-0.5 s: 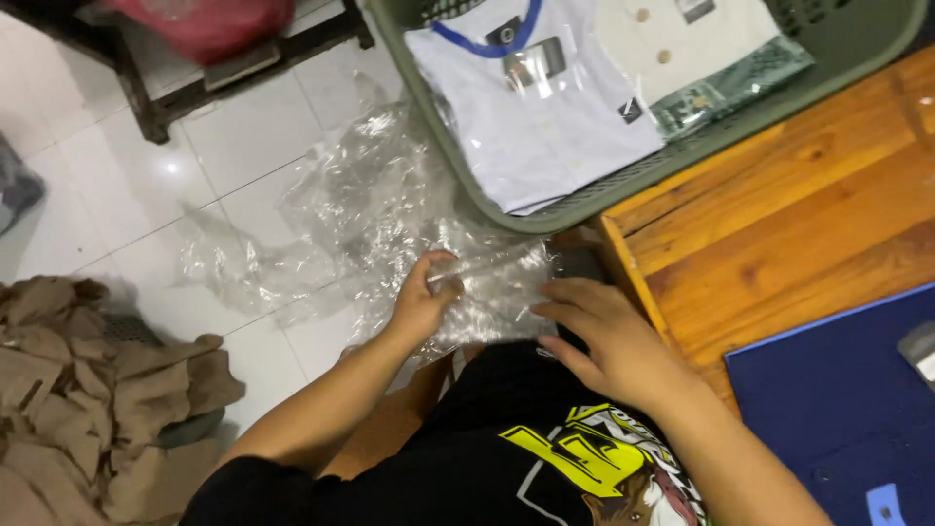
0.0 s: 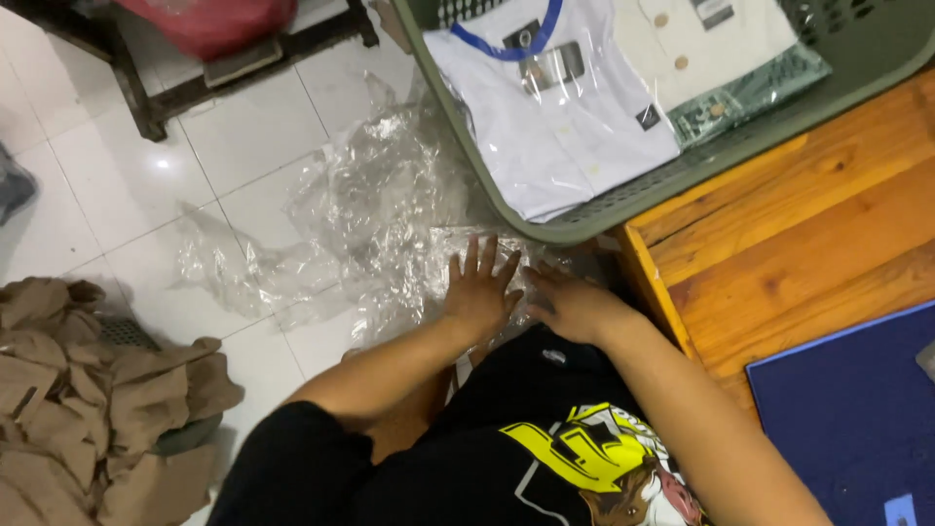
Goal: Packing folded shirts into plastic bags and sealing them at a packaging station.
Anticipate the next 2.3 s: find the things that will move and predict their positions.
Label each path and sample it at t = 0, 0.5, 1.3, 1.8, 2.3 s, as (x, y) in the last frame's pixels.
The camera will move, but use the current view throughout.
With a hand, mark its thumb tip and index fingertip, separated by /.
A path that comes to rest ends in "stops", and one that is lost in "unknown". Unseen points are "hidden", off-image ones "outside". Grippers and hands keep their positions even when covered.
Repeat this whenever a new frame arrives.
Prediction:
crumpled clear plastic bag: (470, 275) (474, 284) (481, 289) (678, 325) hidden
left hand: (517, 287)/(514, 253) (512, 285)/(514, 237) (529, 276)/(519, 217) (695, 470)/(693, 450) (890, 364)/(913, 339)
right hand: (524, 305)/(521, 269) (527, 296)/(530, 258) (545, 325)/(535, 278) outside outside

